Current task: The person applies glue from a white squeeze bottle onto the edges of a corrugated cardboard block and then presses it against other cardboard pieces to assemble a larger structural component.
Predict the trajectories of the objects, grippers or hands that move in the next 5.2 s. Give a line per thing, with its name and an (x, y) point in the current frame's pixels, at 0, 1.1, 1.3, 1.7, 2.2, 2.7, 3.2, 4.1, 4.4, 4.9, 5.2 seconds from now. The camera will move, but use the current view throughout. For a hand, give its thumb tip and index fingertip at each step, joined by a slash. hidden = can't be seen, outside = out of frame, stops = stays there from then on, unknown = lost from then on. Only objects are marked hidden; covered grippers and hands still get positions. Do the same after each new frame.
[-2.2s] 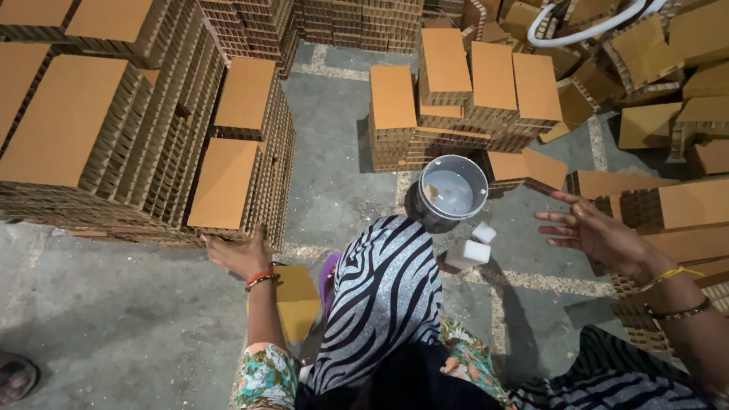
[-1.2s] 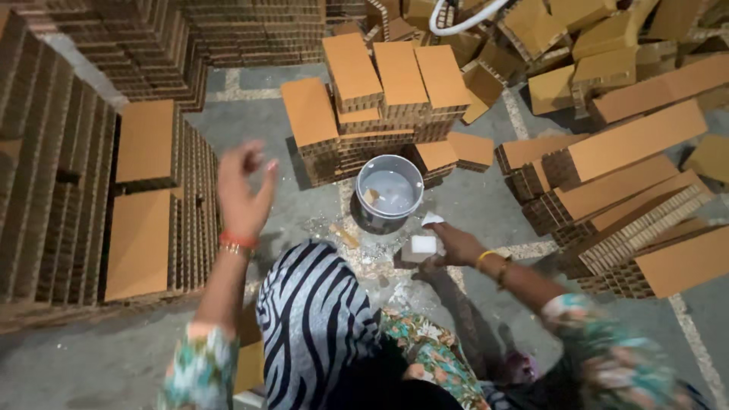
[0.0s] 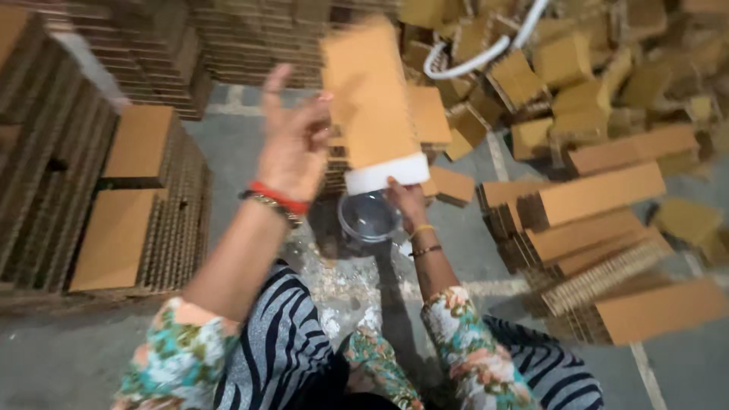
white foam stick: (387, 174) (391, 200) (404, 208) (409, 209) (398, 199) (386, 197) (415, 190) (475, 183) (468, 174) (509, 190) (486, 199)
short honeycomb cardboard block: (370, 97) (310, 261) (310, 261) (321, 265) (321, 256) (325, 259) (353, 101) (377, 149) (388, 144) (416, 188) (398, 180)
left hand: (322, 104)/(287, 65) (369, 120)/(371, 124) (320, 225)/(325, 202) (324, 294)/(324, 258) (328, 289)/(315, 243) (317, 287)/(309, 246) (357, 137)/(314, 68) (370, 139)/(361, 128) (375, 142)/(384, 139) (410, 206)/(408, 175) (393, 175)/(404, 182)
right hand: (387, 180)/(388, 174) (403, 208)/(400, 205) (417, 219)/(415, 214) (422, 219)/(421, 213) (399, 212)/(409, 204) (385, 208)/(395, 188) (405, 206)/(427, 189) (455, 194)/(458, 183) (426, 189)/(439, 172) (454, 175)/(472, 166) (429, 195)/(439, 177)

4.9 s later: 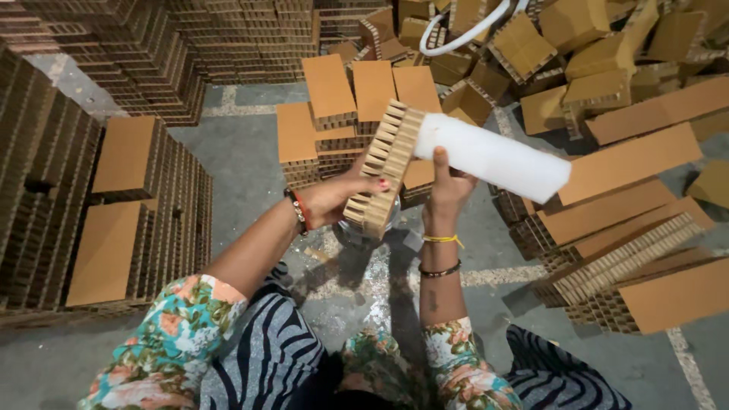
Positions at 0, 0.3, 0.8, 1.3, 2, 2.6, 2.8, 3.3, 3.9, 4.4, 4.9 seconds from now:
white foam stick: (492, 158) (468, 171) (440, 225) (457, 212) (486, 187) (467, 205) (483, 195) (497, 194) (545, 225) (617, 243) (533, 226)
short honeycomb cardboard block: (384, 167) (366, 161) (351, 150) (369, 173) (384, 184) (378, 171) (380, 179) (385, 205) (406, 189) (456, 277) (456, 277)
left hand: (386, 187)/(386, 154) (367, 156)/(383, 163) (338, 135)/(362, 145) (364, 160)/(383, 173) (376, 169)/(394, 183) (353, 152)/(376, 165) (360, 163)/(381, 177) (376, 187)/(389, 201) (392, 181)/(406, 199) (424, 265)/(426, 268) (415, 176)/(418, 169)
right hand: (436, 149)/(456, 136) (409, 173)/(421, 153) (400, 221)/(404, 204) (392, 202)/(410, 184) (435, 179)/(450, 167) (416, 200)/(428, 186) (435, 187)/(448, 176) (445, 183)/(460, 171) (493, 217)/(516, 207) (556, 222)/(583, 216) (499, 221)/(506, 213)

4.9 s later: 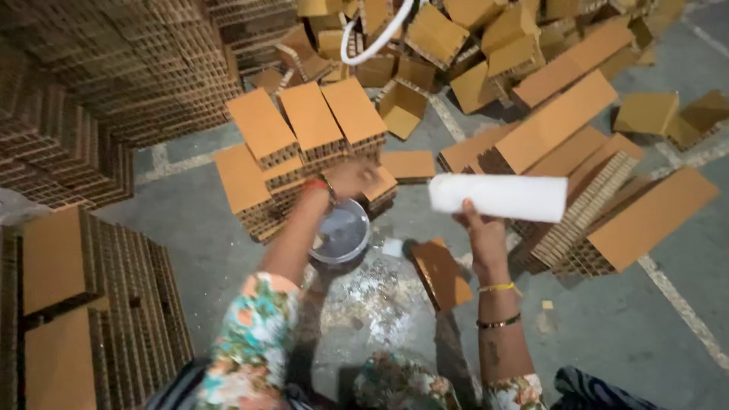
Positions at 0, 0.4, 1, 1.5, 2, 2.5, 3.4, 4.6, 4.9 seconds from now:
white foam stick: (498, 197) (389, 236) (341, 237) (341, 221) (367, 214) (365, 218) (462, 171) (440, 213) (473, 189)
short honeycomb cardboard block: (262, 126) (258, 125) (255, 125) (249, 114) (193, 35) (292, 163) (354, 197) (345, 198) (364, 213)
left hand: (375, 182)/(377, 174) (263, 147)/(261, 129) (291, 138)/(264, 120) (282, 126)/(245, 96) (106, 50)/(159, 14) (263, 134)/(286, 130) (349, 192)/(359, 179) (341, 175)/(356, 183) (364, 194)/(378, 199)
right hand: (466, 202)/(470, 192) (373, 255)/(378, 247) (343, 253)/(350, 233) (343, 239)/(355, 216) (363, 234)/(370, 220) (371, 238)/(375, 216) (406, 169)/(426, 154) (379, 215)/(392, 191) (416, 186)/(435, 165)

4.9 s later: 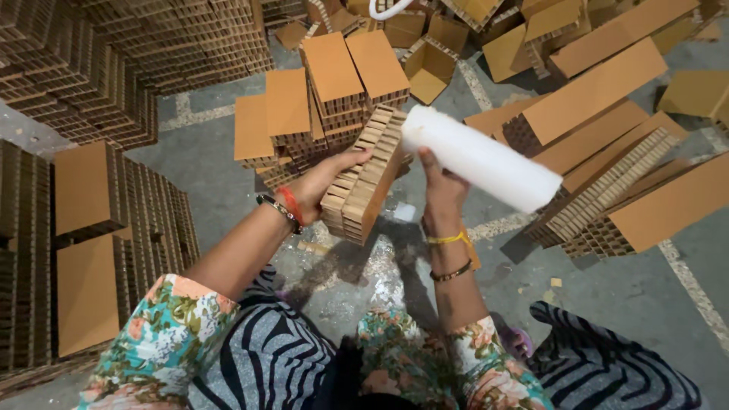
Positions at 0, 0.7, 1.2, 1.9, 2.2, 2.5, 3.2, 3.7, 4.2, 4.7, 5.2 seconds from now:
white foam stick: (481, 158) (420, 190) (473, 161) (406, 179) (467, 145) (465, 153) (350, 231) (379, 231) (380, 242) stops
short honeycomb cardboard block: (367, 173) (330, 119) (357, 167) (308, 110) (335, 144) (355, 151) (286, 87) (323, 100) (386, 108) (477, 136) (571, 185)
left hand: (367, 152)/(381, 160) (323, 101)/(340, 110) (353, 140)/(366, 149) (292, 94)/(312, 96) (326, 120)/(339, 131) (351, 127)/(369, 137) (282, 77)/(253, 47) (314, 82)/(303, 59) (355, 89)/(385, 96) (444, 118)/(473, 133) (552, 154)/(554, 153)
right hand: (422, 150)/(444, 130) (373, 184)/(386, 163) (422, 153)/(438, 137) (359, 195)/(370, 172) (413, 153)/(424, 133) (408, 157)/(430, 133) (356, 216)/(346, 202) (377, 233)/(376, 221) (412, 204)/(416, 205) (509, 164)/(480, 138) (568, 211)/(551, 184)

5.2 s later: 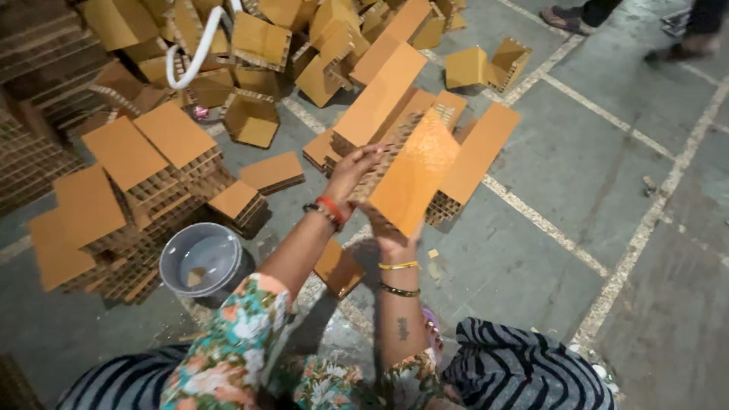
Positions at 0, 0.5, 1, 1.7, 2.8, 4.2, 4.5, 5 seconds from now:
short honeycomb cardboard block: (408, 173) (473, 167) (486, 160) (499, 179) (309, 173) (266, 183) stops
long honeycomb cardboard block: (444, 110) (438, 130) (410, 146) (402, 165) (194, 197) (149, 168) (164, 165) (176, 167)
left hand: (378, 155)/(383, 152) (423, 203)/(393, 166) (424, 209)/(405, 170) (422, 188)/(375, 160) (205, 221)/(231, 212) (232, 229)/(130, 166) (233, 231)/(133, 165) (240, 226)/(137, 166)
right hand: (416, 194)/(394, 178) (497, 192)/(478, 164) (509, 183)/(489, 154) (522, 201)/(509, 169) (315, 180)/(272, 144) (272, 192)/(261, 168) (268, 193)/(258, 166) (273, 189)/(262, 169)

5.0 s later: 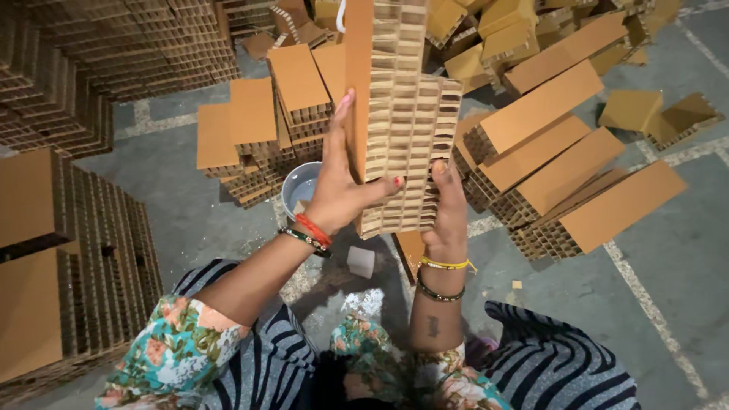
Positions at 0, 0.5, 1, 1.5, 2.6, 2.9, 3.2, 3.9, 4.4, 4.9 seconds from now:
short honeycomb cardboard block: (431, 154) (435, 152) (433, 150) (440, 148) (442, 148) (442, 149) (441, 146) (437, 148) (407, 169) (406, 83)
long honeycomb cardboard block: (386, 108) (389, 111) (387, 111) (393, 111) (395, 115) (395, 115) (393, 115) (391, 115) (487, 132) (475, 171)
left hand: (399, 182)/(349, 95) (402, 181)/(348, 95) (400, 177)/(348, 93) (402, 176)/(350, 89) (406, 180)/(353, 91) (409, 180)/(352, 92) (405, 176)/(349, 92) (401, 174)/(358, 89) (358, 150)/(405, 153) (411, 212)/(407, 160)
right hand: (438, 162)/(426, 141) (441, 161)/(431, 136) (441, 158)/(431, 134) (443, 158)/(432, 137) (444, 160)/(433, 138) (442, 163)/(430, 133) (442, 160)/(427, 135) (466, 157)/(430, 132) (504, 172)/(465, 133) (524, 191)/(503, 140)

